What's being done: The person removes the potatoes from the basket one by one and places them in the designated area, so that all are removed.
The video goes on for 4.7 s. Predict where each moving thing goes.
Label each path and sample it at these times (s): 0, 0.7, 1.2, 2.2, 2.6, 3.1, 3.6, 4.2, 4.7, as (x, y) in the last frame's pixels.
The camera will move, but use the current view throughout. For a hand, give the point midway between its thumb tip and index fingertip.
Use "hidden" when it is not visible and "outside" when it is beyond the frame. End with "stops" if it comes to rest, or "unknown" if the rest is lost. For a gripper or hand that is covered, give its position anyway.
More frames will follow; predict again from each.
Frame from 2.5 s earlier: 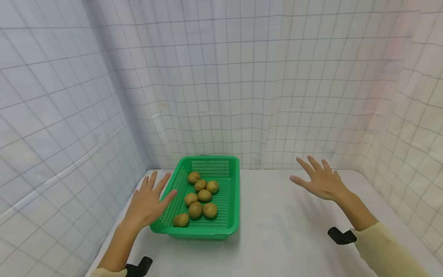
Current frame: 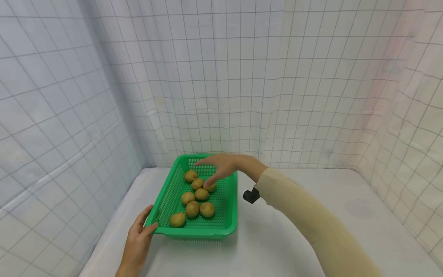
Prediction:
small yellow-brown potato: (178, 220) (178, 220) (178, 220) (178, 220) (179, 221) (179, 216) (181, 206) (192, 196) (200, 192)
right hand: (192, 175) (176, 192) (174, 205) (171, 222) (172, 223) (172, 218) (174, 207) (182, 198) (190, 192)

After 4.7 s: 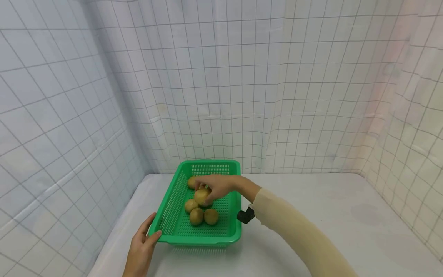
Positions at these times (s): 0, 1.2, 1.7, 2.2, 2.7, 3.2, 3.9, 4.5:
small yellow-brown potato: (202, 197) (226, 185) (237, 180) (250, 173) (260, 170) (262, 174) (268, 180) (275, 181)
right hand: (192, 197) (218, 186) (228, 181) (242, 174) (252, 170) (254, 174) (259, 180) (267, 181)

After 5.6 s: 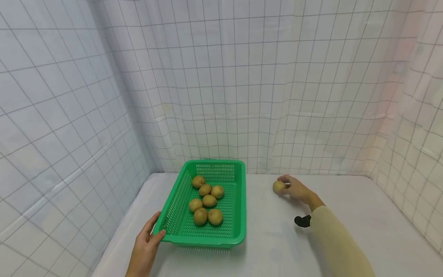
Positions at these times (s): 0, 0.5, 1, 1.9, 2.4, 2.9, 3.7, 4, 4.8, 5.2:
right hand: (271, 186) (273, 184) (274, 180) (266, 175) (258, 175) (250, 174) (235, 171) (230, 171) (212, 177) (201, 183)

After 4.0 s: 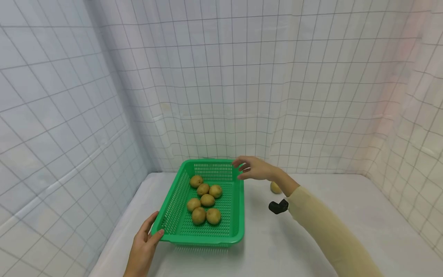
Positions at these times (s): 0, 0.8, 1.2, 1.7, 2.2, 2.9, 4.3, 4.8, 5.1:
small yellow-brown potato: (213, 216) (213, 216) (213, 216) (213, 216) (213, 216) (213, 216) (214, 215) (210, 210) (208, 208)
right hand: (228, 171) (210, 177) (199, 182) (190, 188) (188, 197) (194, 207) (205, 215) (202, 211) (199, 208)

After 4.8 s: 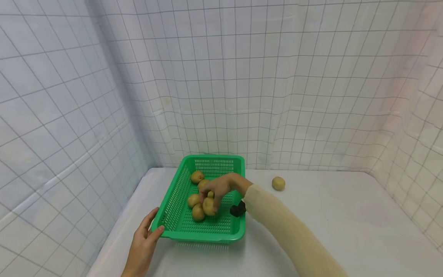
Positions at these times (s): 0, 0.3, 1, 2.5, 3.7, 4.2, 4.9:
small yellow-brown potato: (210, 206) (208, 205) (208, 198) (212, 191) (224, 188) (229, 186) (235, 183)
right hand: (201, 207) (199, 205) (198, 198) (203, 190) (215, 187) (220, 184) (226, 181)

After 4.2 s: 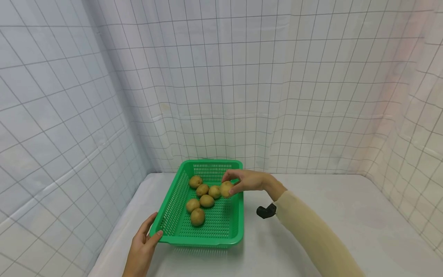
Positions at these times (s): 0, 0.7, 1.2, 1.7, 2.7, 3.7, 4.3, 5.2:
small yellow-brown potato: (227, 189) (233, 186) (237, 184) (243, 185) (256, 183) (275, 184) (285, 186) (293, 190)
right hand: (218, 188) (225, 185) (228, 184) (235, 184) (248, 183) (266, 182) (277, 184) (286, 188)

